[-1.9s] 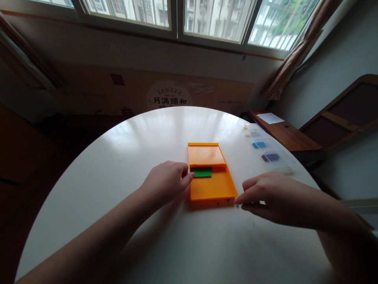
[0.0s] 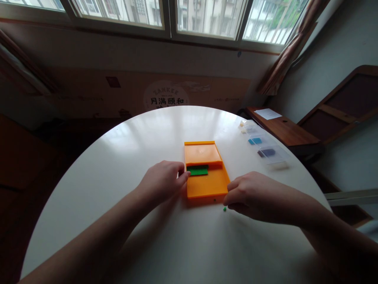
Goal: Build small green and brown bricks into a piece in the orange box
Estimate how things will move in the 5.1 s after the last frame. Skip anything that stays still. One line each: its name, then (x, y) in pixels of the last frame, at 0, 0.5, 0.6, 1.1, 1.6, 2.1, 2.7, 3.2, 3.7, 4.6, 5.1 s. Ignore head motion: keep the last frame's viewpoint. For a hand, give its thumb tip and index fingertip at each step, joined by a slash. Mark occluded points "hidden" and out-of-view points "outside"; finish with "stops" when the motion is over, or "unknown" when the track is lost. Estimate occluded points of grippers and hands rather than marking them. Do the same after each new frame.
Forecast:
small green brick: (225, 209) (217, 178) (216, 170) (210, 170) (208, 170) (208, 169) (208, 170) hidden hidden hidden hidden
small green brick: (215, 201) (215, 201) (215, 201) (215, 201) (215, 201) (215, 201) (215, 201) (215, 201) (215, 201) (215, 203) (215, 216)
left hand: (189, 174)/(180, 181) (189, 174)/(180, 182) (189, 174)/(180, 182) (189, 174)/(182, 182) (190, 175)/(182, 182) (189, 174)/(181, 182) (189, 174)/(181, 182) (188, 174)/(179, 182) (202, 188)/(201, 189) (210, 213)/(207, 217) (203, 193)/(202, 197)
right hand: (233, 204)/(234, 214) (222, 179)/(218, 182) (220, 171)/(217, 173) (214, 169)/(212, 170) (211, 169)/(212, 170) (212, 169)/(212, 171) (211, 168)/(211, 171) (226, 169)/(223, 171) (249, 202)/(249, 213) (244, 200)/(244, 208) (240, 198)/(243, 205)

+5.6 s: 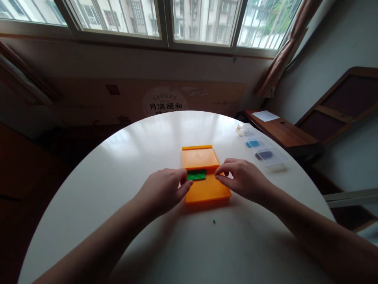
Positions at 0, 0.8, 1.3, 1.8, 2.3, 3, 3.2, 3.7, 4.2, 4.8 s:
small green brick: (215, 176) (211, 179) (208, 177) (207, 176) (207, 177) (207, 177) (207, 177) hidden hidden hidden
small green brick: (214, 222) (214, 222) (214, 222) (214, 222) (214, 222) (214, 222) (214, 222) (214, 222) (214, 215) (215, 205)
right hand: (218, 177)/(216, 180) (215, 179)/(212, 179) (211, 175)/(210, 177) (209, 175)/(209, 177) (211, 177)/(208, 178) (210, 177)/(208, 178) (210, 176)/(208, 178) (216, 183)/(213, 185) (223, 217)/(227, 227) (218, 209)/(216, 208)

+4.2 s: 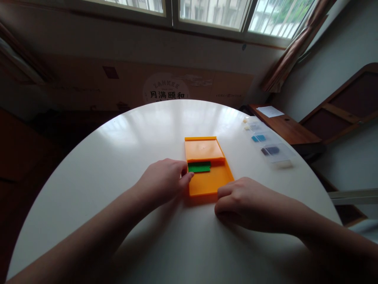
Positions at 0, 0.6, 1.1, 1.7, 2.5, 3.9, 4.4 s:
small green brick: (219, 209) (223, 199) (228, 195) (225, 194) (225, 195) (216, 171) (214, 171)
left hand: (192, 175)/(184, 182) (196, 169)/(184, 178) (209, 190)/(206, 196) (215, 197)/(221, 197) (221, 194)/(220, 193) (191, 170)/(179, 176) (194, 174)/(183, 181)
right hand: (227, 211)/(231, 221) (227, 203)/(224, 203) (229, 200)/(226, 195) (226, 201)/(223, 196) (226, 200)/(223, 195) (220, 171)/(217, 174) (223, 170)/(219, 171)

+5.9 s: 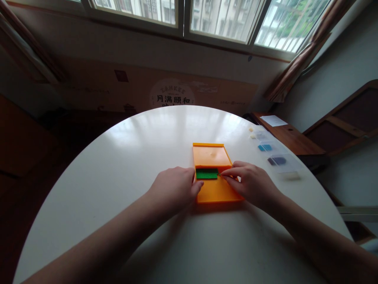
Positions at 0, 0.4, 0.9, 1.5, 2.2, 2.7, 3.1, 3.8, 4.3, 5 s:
orange plastic box with hinged lid: (216, 181) (216, 181) (216, 181) (216, 181) (216, 181) (216, 181) (216, 181) (216, 181) (218, 178) (230, 186)
left hand: (201, 182)/(191, 187) (202, 183)/(192, 186) (202, 182)/(192, 187) (202, 179)/(191, 184) (198, 173)/(193, 170) (197, 175)/(193, 172) (197, 174)/(193, 171) (204, 197)/(201, 158) (202, 196)/(197, 167) (213, 190)/(216, 161)
right hand: (227, 177)/(221, 177) (225, 177)/(219, 177) (226, 178)/(220, 178) (228, 173)/(223, 171) (223, 174)/(221, 176) (223, 175)/(220, 176) (227, 169)/(223, 165) (230, 160)/(229, 146) (232, 160)/(233, 144) (239, 174)/(232, 170)

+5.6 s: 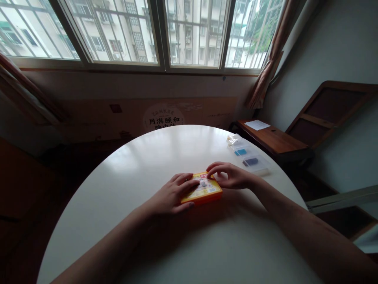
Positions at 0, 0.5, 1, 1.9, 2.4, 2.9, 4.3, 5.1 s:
clear case with dark blue label: (255, 165) (255, 165) (255, 165) (255, 166) (237, 172) (198, 185) (196, 182) (196, 182)
clear case with light blue label: (243, 153) (243, 153) (243, 153) (243, 153) (243, 153) (243, 153) (244, 152) (225, 174)
left hand: (193, 204)/(200, 183) (191, 206)/(203, 186) (193, 205)/(204, 184) (195, 202)/(192, 170) (191, 203)/(190, 168) (191, 204)/(187, 165) (192, 199)/(194, 176) (190, 202)/(194, 176)
right hand: (217, 184)/(208, 179) (220, 182)/(210, 179) (249, 147)/(247, 145) (251, 169)/(258, 164) (237, 184)/(233, 163) (207, 199)/(197, 175) (239, 155)/(249, 148) (235, 188)/(224, 164)

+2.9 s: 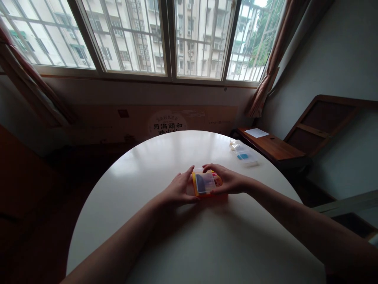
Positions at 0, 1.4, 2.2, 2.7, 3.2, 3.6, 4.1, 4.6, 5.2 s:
clear case with light blue label: (246, 159) (245, 157) (229, 174) (220, 179) stops
small clear plastic case: (239, 148) (239, 148) (239, 148) (239, 148) (239, 148) (239, 148) (239, 147) (241, 150) (245, 158)
left hand: (199, 200)/(194, 166) (200, 195)/(201, 176) (198, 199)/(201, 175) (198, 199)/(202, 176) (198, 198)/(201, 175) (198, 199)/(199, 174) (198, 198)/(195, 167) stops
right hand: (214, 195)/(205, 174) (241, 158)/(250, 153) (239, 187)/(228, 165) (231, 190)/(216, 170) (232, 185)/(219, 160) (238, 152)/(240, 146) (238, 153)/(243, 150) (237, 155)/(242, 150) (249, 166)/(246, 157)

